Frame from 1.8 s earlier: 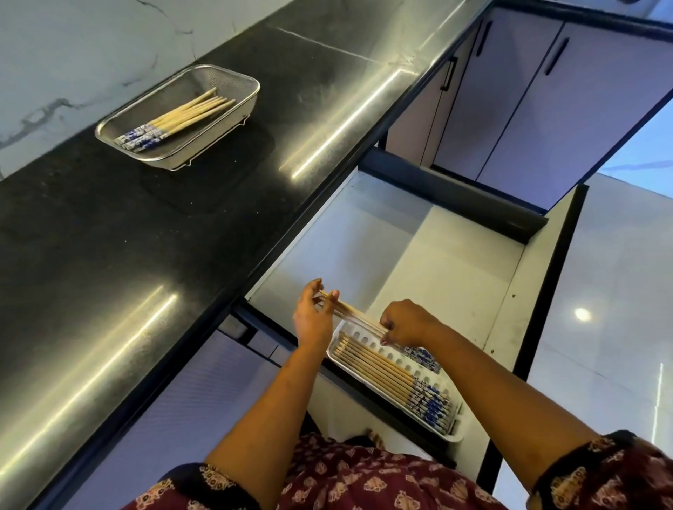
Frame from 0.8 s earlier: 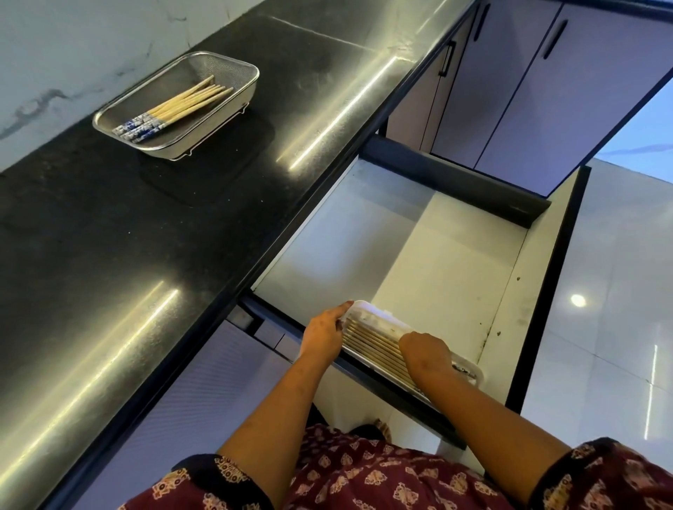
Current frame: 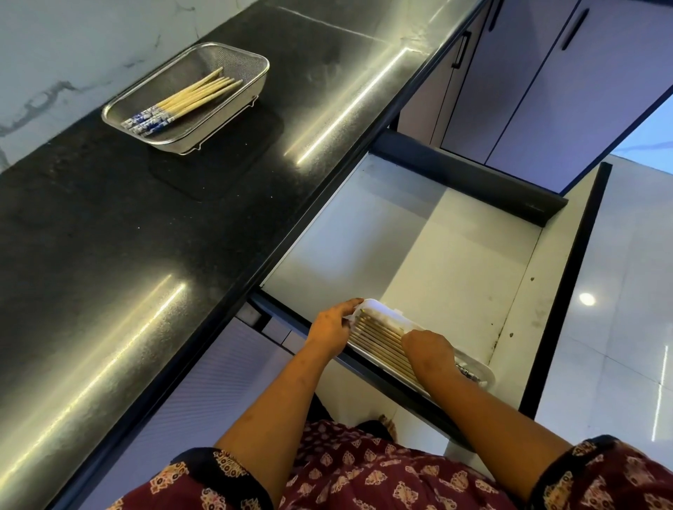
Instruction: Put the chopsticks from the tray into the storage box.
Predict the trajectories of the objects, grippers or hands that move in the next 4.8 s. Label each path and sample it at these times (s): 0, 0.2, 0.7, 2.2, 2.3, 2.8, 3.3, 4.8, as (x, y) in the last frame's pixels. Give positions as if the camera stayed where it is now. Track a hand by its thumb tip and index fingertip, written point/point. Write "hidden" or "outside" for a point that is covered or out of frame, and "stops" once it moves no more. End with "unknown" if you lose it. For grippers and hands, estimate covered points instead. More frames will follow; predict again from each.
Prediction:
left hand: (352, 321)/(360, 298) (351, 322)/(360, 298) (351, 322)/(359, 299) (269, 209)/(272, 187) (243, 193)/(245, 170) (124, 104)/(120, 85) (116, 111)/(129, 103) (140, 117)/(151, 112)
right hand: (420, 349)/(416, 342) (422, 348)/(417, 342) (414, 343)/(410, 336) (285, 225)/(283, 230) (263, 208)/(258, 214) (155, 93)/(152, 100) (161, 112)/(172, 112) (174, 111)/(173, 111)

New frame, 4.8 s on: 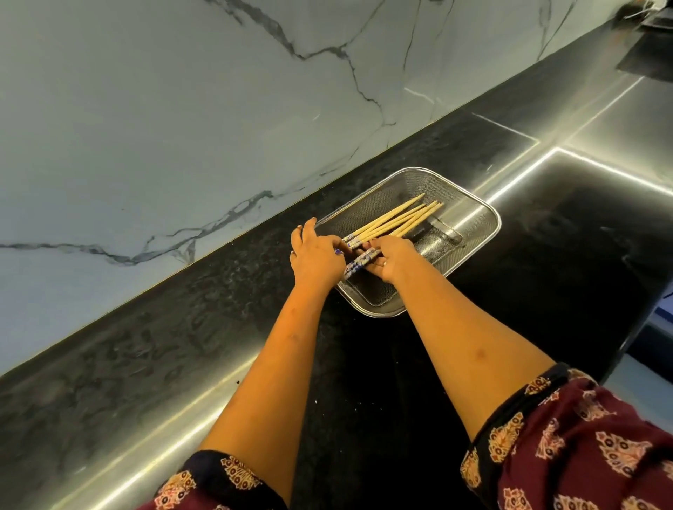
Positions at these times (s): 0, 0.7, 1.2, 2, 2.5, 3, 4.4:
bunch of wooden chopsticks with blue ends: (391, 238) (443, 217) (551, 437) outside outside outside outside
left hand: (339, 254)/(350, 248) (376, 235)/(382, 228) (544, 366)/(566, 367) outside outside outside outside
right hand: (369, 246)/(366, 243) (417, 229)/(410, 221) (538, 457)/(519, 448) outside outside outside outside

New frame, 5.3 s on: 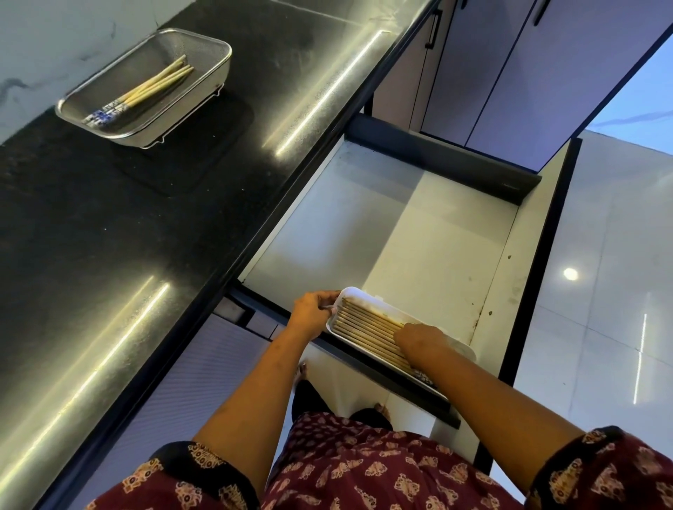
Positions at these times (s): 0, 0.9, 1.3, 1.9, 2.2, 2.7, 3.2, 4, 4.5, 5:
bunch of wooden chopsticks with blue ends: (140, 93) (140, 93) (140, 93) (136, 87) (146, 88) (164, 98) (140, 86) (185, 134) (260, 174) (293, 198)
left hand: (334, 313)/(339, 296) (217, 180)/(224, 163) (95, 102)/(97, 87) (76, 111)/(83, 98) (80, 109)/(87, 96) (82, 107)/(90, 94) (83, 84)/(85, 72) (160, 97)/(160, 87) (242, 150)/(241, 140) (287, 184)/(287, 172)
right hand: (412, 354)/(403, 338) (238, 201)/(233, 202) (123, 104)/(119, 109) (122, 104)/(120, 92) (119, 104)/(120, 89) (135, 110)/(141, 114) (120, 95)/(108, 78) (167, 142)/(178, 77) (332, 172)/(306, 181) (354, 209)/(334, 225)

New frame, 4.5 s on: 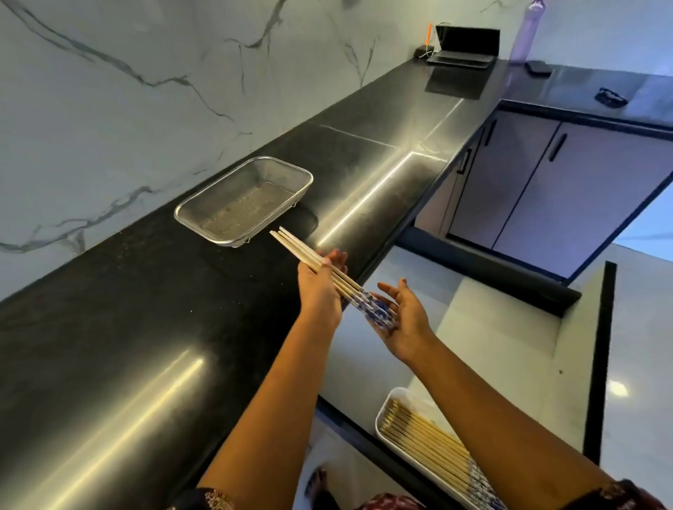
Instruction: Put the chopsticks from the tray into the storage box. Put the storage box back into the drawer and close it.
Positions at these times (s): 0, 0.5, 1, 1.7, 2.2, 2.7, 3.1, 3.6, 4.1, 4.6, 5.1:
bunch of wooden chopsticks with blue ends: (333, 277) (363, 302) (402, 331) (447, 434) (440, 442) hidden hidden hidden hidden hidden hidden
white plastic storage box: (440, 450) (440, 450) (440, 450) (440, 457) (441, 457) (444, 447) (449, 441) (449, 439) (331, 367) stops
kitchen drawer with black handle: (463, 358) (463, 358) (463, 358) (463, 358) (463, 358) (463, 358) (463, 358) (463, 358) (463, 358) (447, 368) (457, 368)
left hand: (327, 259)/(326, 251) (363, 291)/(363, 280) (402, 318)/(402, 307) (389, 400)/(388, 382) (393, 410)/(391, 392) (388, 411)/(390, 390) (386, 430)/(386, 403) (384, 481)/(390, 445) outside outside outside
right hand: (397, 282)/(374, 287) (416, 315)/(398, 328) (405, 340)/(402, 340) (464, 461)/(471, 458) (464, 462)/(456, 446) (456, 455)/(449, 442) (454, 453)/(449, 437) (455, 499)/(452, 483) outside outside outside/(600, 477)

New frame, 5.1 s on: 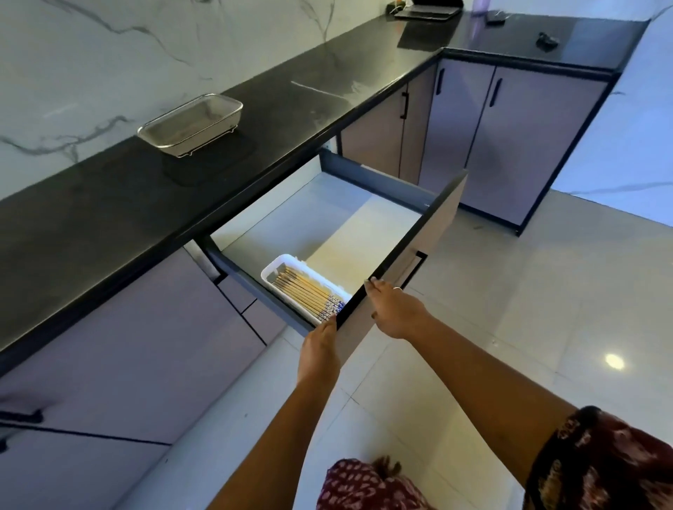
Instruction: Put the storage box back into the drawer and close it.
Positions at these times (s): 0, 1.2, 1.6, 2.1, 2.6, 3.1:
kitchen drawer with black handle: (336, 247) (312, 220) (314, 217) (314, 210) (303, 207) (288, 211)
left hand: (330, 342)/(332, 311) (302, 278)/(302, 262) (264, 260)/(284, 263) (269, 225)/(284, 237) (249, 197)/(272, 219) (229, 195)/(251, 198)
right hand: (377, 308)/(368, 276) (308, 235)/(290, 233) (355, 206)/(349, 198) (344, 161)/(344, 183) (330, 172)/(324, 170) (307, 188)/(302, 176)

